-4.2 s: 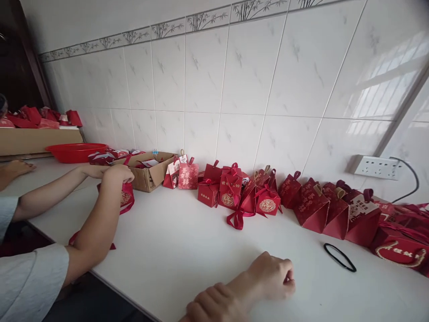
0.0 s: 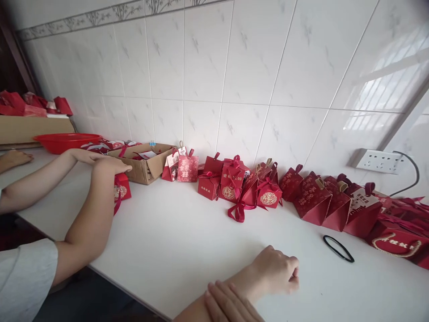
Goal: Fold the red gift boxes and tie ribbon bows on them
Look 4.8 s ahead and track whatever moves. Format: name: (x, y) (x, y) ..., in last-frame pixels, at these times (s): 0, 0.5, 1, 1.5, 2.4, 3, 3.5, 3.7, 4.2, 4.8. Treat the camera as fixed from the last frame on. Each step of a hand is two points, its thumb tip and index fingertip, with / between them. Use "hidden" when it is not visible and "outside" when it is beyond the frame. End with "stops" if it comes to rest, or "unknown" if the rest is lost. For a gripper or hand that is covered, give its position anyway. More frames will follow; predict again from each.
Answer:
red gift box with gold emblem and bow: (232, 181) (232, 181) (232, 181) (232, 181) (268, 224) (279, 225) stops

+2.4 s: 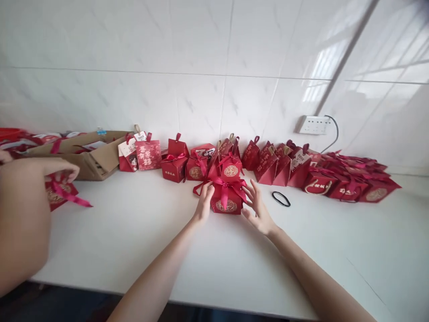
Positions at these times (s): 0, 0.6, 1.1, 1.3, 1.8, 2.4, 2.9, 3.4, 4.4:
red gift box with gold emblem and bow: (226, 195) (234, 194) (234, 196) (233, 198) (234, 196) (235, 196) (235, 197) (233, 196) (242, 187)
left hand: (217, 188)/(215, 183) (229, 199)/(221, 185) (222, 192)/(219, 198) (222, 194)/(218, 200) (221, 192)/(217, 197) (222, 195)/(219, 197) (222, 192)/(218, 200) (219, 189)/(216, 196) (212, 186)/(212, 194)
right hand: (241, 207)/(249, 181) (250, 190)/(246, 194) (252, 187)/(249, 197) (252, 187)/(251, 197) (254, 186)/(252, 195) (255, 186)/(253, 197) (255, 186)/(254, 198) (235, 214)/(247, 176) (261, 183)/(248, 182)

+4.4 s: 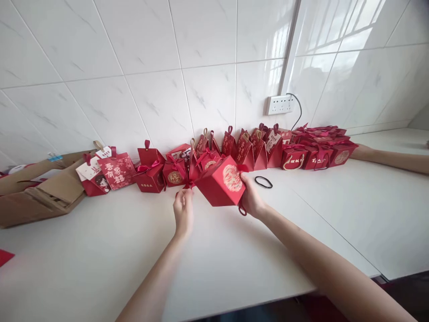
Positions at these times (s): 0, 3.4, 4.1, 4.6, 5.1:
left hand: (189, 190)/(192, 198) (233, 227)/(225, 234) (228, 225)/(220, 232) (221, 217)/(213, 225) (223, 217)/(217, 224)
right hand: (237, 174)/(227, 176) outside unknown

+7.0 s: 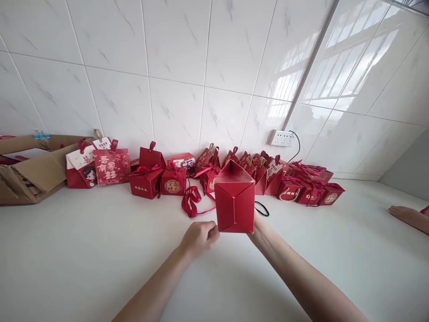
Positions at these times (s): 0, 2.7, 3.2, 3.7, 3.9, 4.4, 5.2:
red triangular gift box with gold lettering: (235, 199) (234, 173) stops
red gift box with rope handles: (290, 190) (290, 190) (290, 190) (290, 190) (290, 190) (292, 187) (273, 192)

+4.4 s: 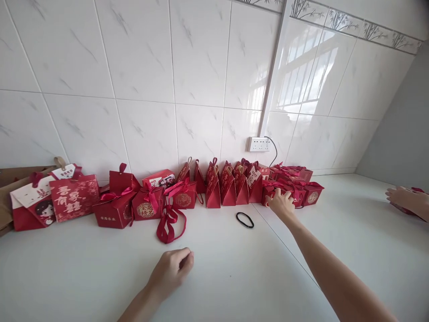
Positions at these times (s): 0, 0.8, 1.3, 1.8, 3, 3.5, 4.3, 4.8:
red gift box with rope handles: (273, 193) (243, 208) (205, 250) (181, 277) (189, 290) (190, 288) (191, 293) (193, 291)
left hand: (192, 255)/(179, 268) (193, 254)/(179, 265) (175, 237)/(175, 244) (166, 229)/(176, 240) (149, 229)/(164, 238) (173, 236)/(177, 251) (175, 245)/(176, 258) (189, 270)/(193, 275)
right hand: (267, 195)/(275, 192) (231, 212)/(256, 183) (201, 269)/(216, 223) (211, 228)/(216, 250) (221, 242)/(217, 222) (213, 261)/(210, 236) outside/(179, 300) outside

